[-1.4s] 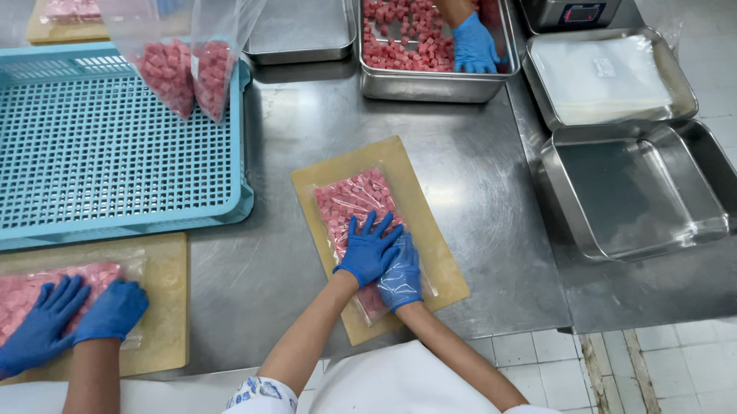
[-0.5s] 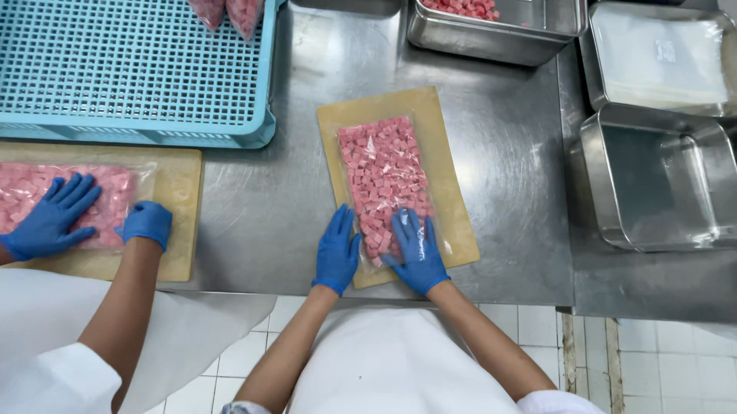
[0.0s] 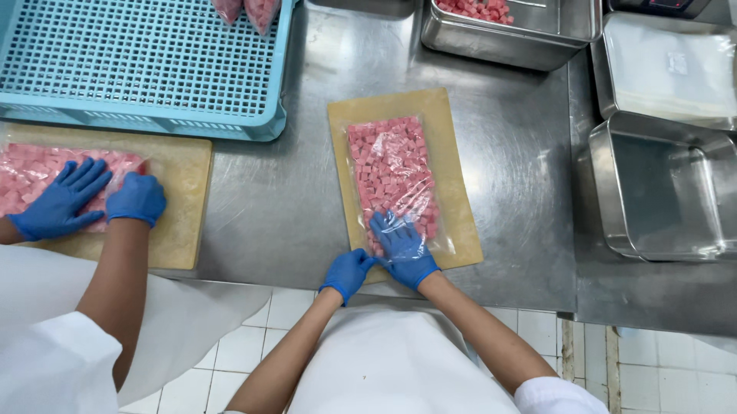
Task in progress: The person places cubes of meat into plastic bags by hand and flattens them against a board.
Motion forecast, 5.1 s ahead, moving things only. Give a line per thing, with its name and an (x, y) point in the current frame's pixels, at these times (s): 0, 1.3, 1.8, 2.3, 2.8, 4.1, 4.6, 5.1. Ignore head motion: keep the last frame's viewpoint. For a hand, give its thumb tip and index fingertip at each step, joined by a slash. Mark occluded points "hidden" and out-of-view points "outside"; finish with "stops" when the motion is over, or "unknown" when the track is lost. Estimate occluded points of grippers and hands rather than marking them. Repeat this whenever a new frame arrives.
left hand: (379, 259)/(368, 266) (386, 199)/(391, 178) (380, 189)/(391, 169) (378, 189)/(389, 171) (397, 212)/(406, 191) (407, 219)/(411, 199) (414, 222)/(423, 199) (429, 231)/(439, 209)
right hand: (375, 256)/(371, 222) (414, 261)/(418, 237) (413, 260)/(418, 236) (413, 259)/(419, 234) (416, 260)/(417, 239) (411, 249)/(415, 222) (427, 247)/(426, 236) (415, 264)/(419, 241)

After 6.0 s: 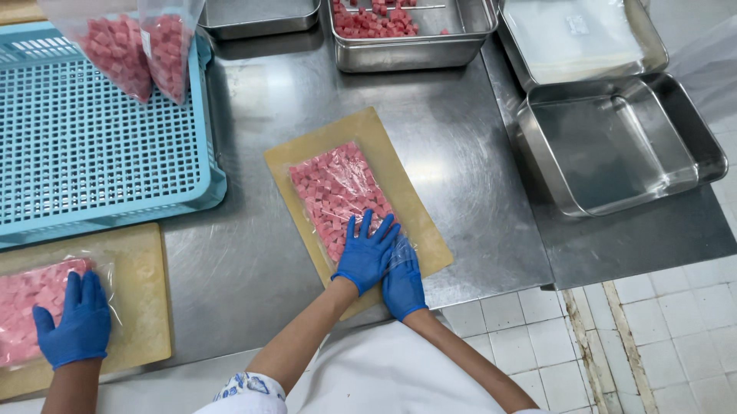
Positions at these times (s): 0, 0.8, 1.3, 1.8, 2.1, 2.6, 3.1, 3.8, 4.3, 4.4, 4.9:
left hand: (392, 252)/(399, 229) (370, 249)/(368, 223) (371, 246)/(373, 222) (376, 253)/(381, 231) (376, 258)/(388, 235) (375, 258)/(387, 234) (377, 258)/(386, 233) (378, 263)/(390, 237) (353, 259)/(355, 234) (353, 260)/(355, 236) (360, 271)/(369, 246)
right hand: (386, 266)/(391, 242) (384, 272)/(379, 248) (385, 269)/(382, 245) (384, 270)/(383, 244) (384, 272)/(383, 247) (385, 268)/(386, 244) (380, 264)/(381, 238) (379, 262)/(381, 238) (374, 273)/(367, 260) (375, 267)/(368, 262) (377, 272)/(373, 260)

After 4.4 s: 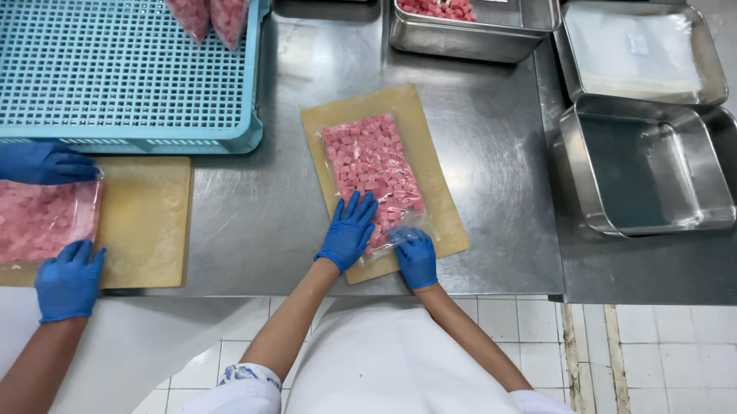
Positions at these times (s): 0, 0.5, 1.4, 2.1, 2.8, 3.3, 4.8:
left hand: (370, 227)/(377, 203) (375, 239)/(388, 216) (381, 233)/(393, 219) (387, 228)/(396, 216) (387, 228)/(397, 214) (387, 229)/(399, 213) (413, 220)/(425, 200)
right hand: (390, 238)/(385, 232) (392, 241)/(391, 229) (400, 248)/(399, 227) (399, 243)/(405, 218) (399, 237)/(405, 210) (396, 242)/(403, 220) (402, 235)/(416, 211)

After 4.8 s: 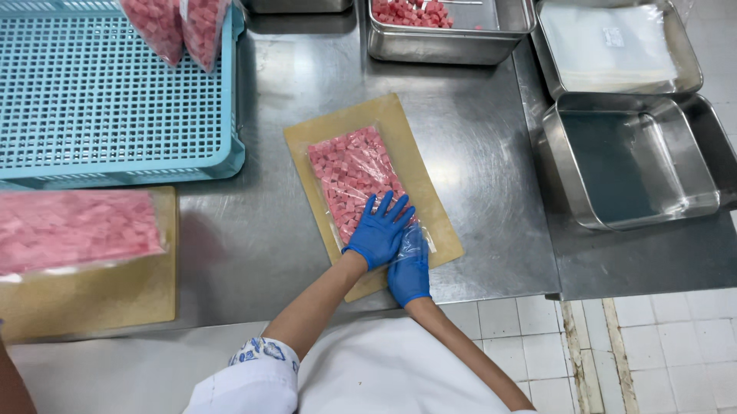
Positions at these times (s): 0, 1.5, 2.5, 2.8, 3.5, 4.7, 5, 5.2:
left hand: (404, 232)/(414, 212) (360, 265)/(355, 271) (319, 179)/(312, 181) (329, 177)/(318, 182) (322, 179)/(312, 178) (347, 217)/(341, 191) (350, 223)/(354, 198) (350, 219)/(353, 197)
right hand: (395, 247)/(406, 221) (357, 265)/(346, 239) (381, 281)/(368, 261) (395, 280)/(381, 266) (384, 267)/(371, 245) (354, 196)/(356, 192) (354, 194)/(357, 189) (391, 212)/(388, 207)

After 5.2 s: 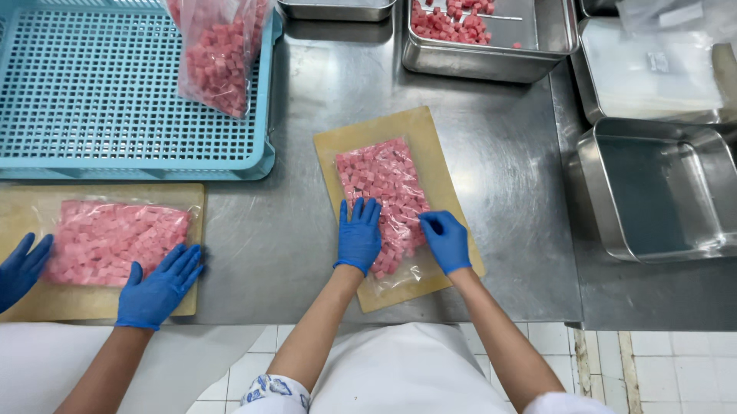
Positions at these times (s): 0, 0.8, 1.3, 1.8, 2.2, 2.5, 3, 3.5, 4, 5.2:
left hand: (376, 229)/(380, 206) (385, 295)/(379, 272) (380, 287)/(376, 293) (392, 285)/(384, 284) (402, 278)/(401, 275) (418, 274)/(403, 274) (420, 260)/(418, 251) (420, 248)/(423, 244) (409, 245)/(411, 242) (388, 284)/(387, 283)
right hand: (418, 226)/(416, 220) (407, 279)/(401, 269) (382, 279)/(381, 271) (417, 267)/(418, 261) (414, 275)/(413, 269) (418, 277)/(420, 263) (424, 280)/(429, 253) (422, 279)/(428, 251) (422, 283)/(416, 258) (395, 268)/(397, 269)

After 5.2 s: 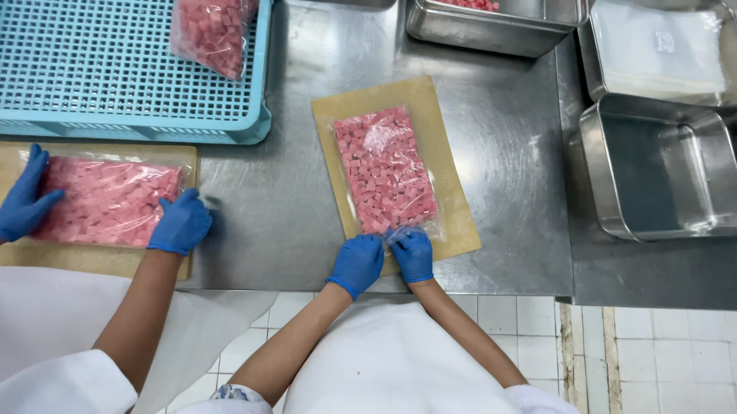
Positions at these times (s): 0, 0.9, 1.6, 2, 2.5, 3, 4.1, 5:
left hand: (383, 251)/(382, 250) (383, 257)/(381, 255) (393, 251)/(387, 253) (388, 203)/(387, 176) (401, 220)/(411, 195) (429, 225)/(440, 201) (377, 175)/(364, 148) (388, 209)/(388, 183)
right hand: (390, 237)/(393, 238) (376, 240)/(369, 212) (367, 231)/(361, 204) (409, 248)/(405, 223) (411, 253)/(412, 229) (413, 246)/(421, 223) stops

